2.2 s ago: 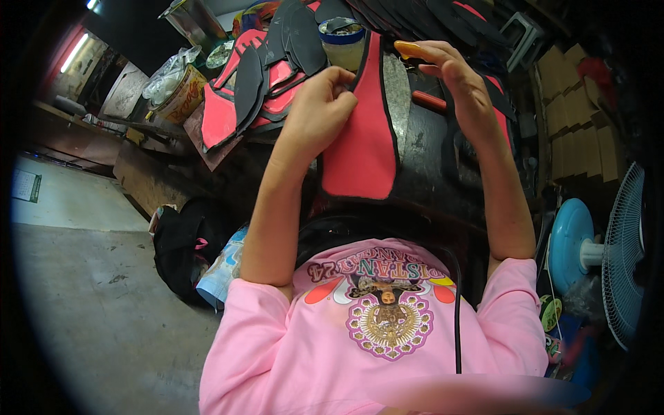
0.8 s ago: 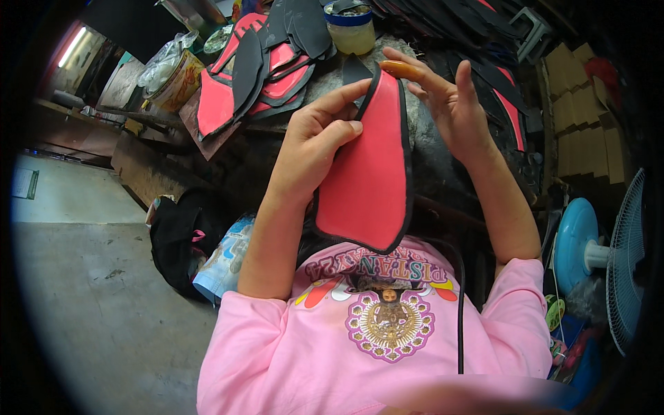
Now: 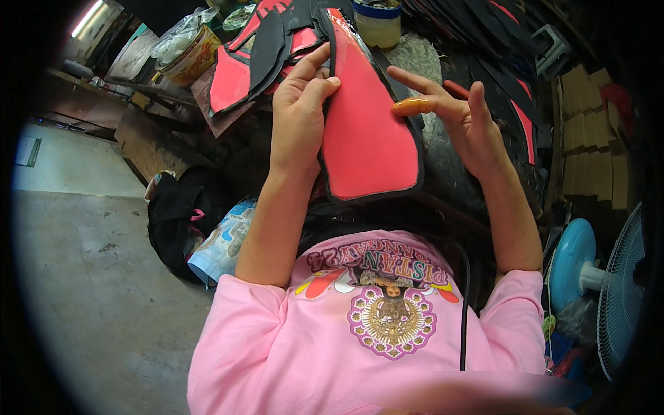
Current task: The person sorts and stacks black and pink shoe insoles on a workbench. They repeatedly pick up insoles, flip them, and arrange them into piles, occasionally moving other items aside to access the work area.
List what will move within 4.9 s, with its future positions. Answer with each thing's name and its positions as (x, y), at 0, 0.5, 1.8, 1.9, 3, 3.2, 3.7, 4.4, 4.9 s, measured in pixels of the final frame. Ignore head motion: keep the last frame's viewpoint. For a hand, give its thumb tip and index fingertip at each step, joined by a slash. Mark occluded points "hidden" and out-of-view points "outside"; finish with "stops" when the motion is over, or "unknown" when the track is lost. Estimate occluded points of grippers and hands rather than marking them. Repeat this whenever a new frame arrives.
pink insole with black edging: (365, 124) (356, 86) (403, 80) (401, 80) (370, 60) (355, 53) (326, 45) (439, 89) (472, 82)
left hand: (333, 79)/(336, 46) (311, 65)/(300, 47) (387, 120)/(392, 93) (386, 120)/(390, 89) (375, 89)/(378, 68) (362, 77)/(363, 62) (340, 64)/(334, 52) (426, 113)/(431, 95) (412, 83)/(385, 39)
right hand: (484, 83)/(396, 112) (524, 92)/(445, 45) (496, 82)/(436, 42) (477, 88)/(434, 44) (489, 83)/(393, 81) (478, 100)/(384, 102) (466, 183)/(392, 138) (578, 102)/(536, 64) (529, 86)/(501, 59)

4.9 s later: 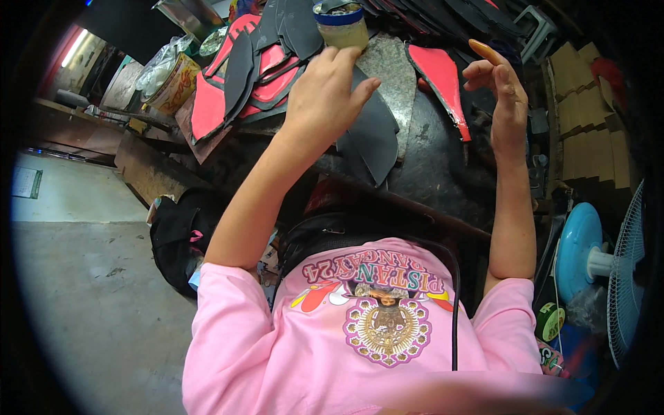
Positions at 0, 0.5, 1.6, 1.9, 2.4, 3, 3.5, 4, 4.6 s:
black leaf-shaped insole piece: (373, 130) (366, 111) (372, 161) (371, 165) (353, 142) (344, 132) (358, 134) (406, 119) (404, 121)
left hand: (381, 87)/(350, 46) (357, 93)/(332, 55) (382, 113)/(383, 80) (382, 113)/(383, 76) (347, 81)/(350, 56) (326, 74)/(330, 57) (344, 82)/(348, 62) (391, 64)/(380, 31) (375, 76)/(341, 61)
right hand: (504, 70)/(472, 47) (469, 77)/(430, 58) (442, 121)/(428, 53) (502, 106)/(412, 61) (480, 172)/(388, 107) (453, 203)/(391, 115) (544, 139)/(465, 83) (536, 88)/(498, 55) (504, 78)/(478, 51)

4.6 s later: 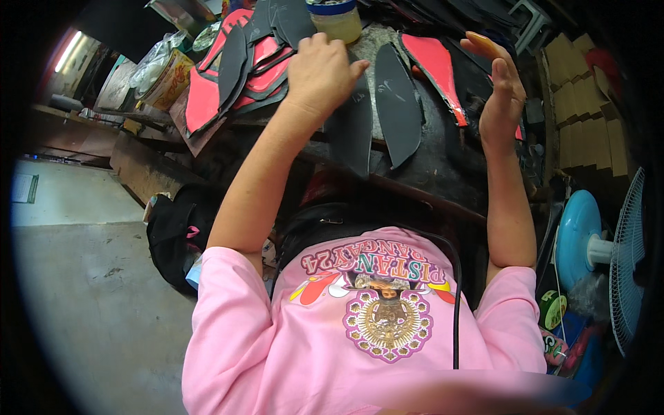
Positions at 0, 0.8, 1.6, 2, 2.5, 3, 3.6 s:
black leaf-shaped insole piece: (351, 122) (351, 130) (349, 125) (344, 128) (378, 204) (372, 215) (380, 221)
left hand: (369, 65)/(335, 50) (344, 105)/(388, 89) (337, 128)/(378, 127) (345, 105)/(366, 97) (371, 157)/(363, 138) (376, 178)/(367, 149) (385, 185)/(377, 154)
right hand: (498, 61)/(471, 36) (431, 72)/(431, 33) (472, 79)/(474, 34) (492, 155)/(496, 108) (500, 194)/(426, 207) (461, 218)/(430, 182) (392, 241)/(428, 180)

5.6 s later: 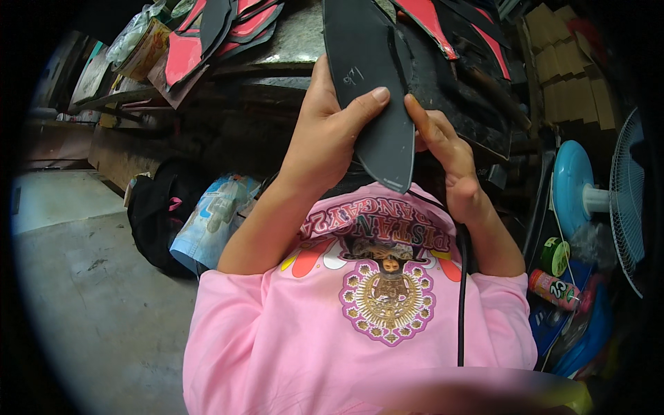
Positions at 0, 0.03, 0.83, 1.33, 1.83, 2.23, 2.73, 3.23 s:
black leaf-shaped insole piece: (369, 78) (367, 78) (340, 59) (338, 31) (450, 25) (469, 1) hidden hidden
left hand: (386, 93)/(366, 54) (384, 90)/(362, 53) (349, 53)/(331, 31) (337, 37)/(336, 4) (446, 33)/(440, 8) (351, 44)/(345, 7) (364, 51)/(354, 13) (369, 50)/(358, 12)
right hand: (482, 194)/(403, 96) (473, 204)/(402, 98) (408, 181)/(397, 100) (482, 38)/(491, 10) (471, 0)/outside outside outside outside

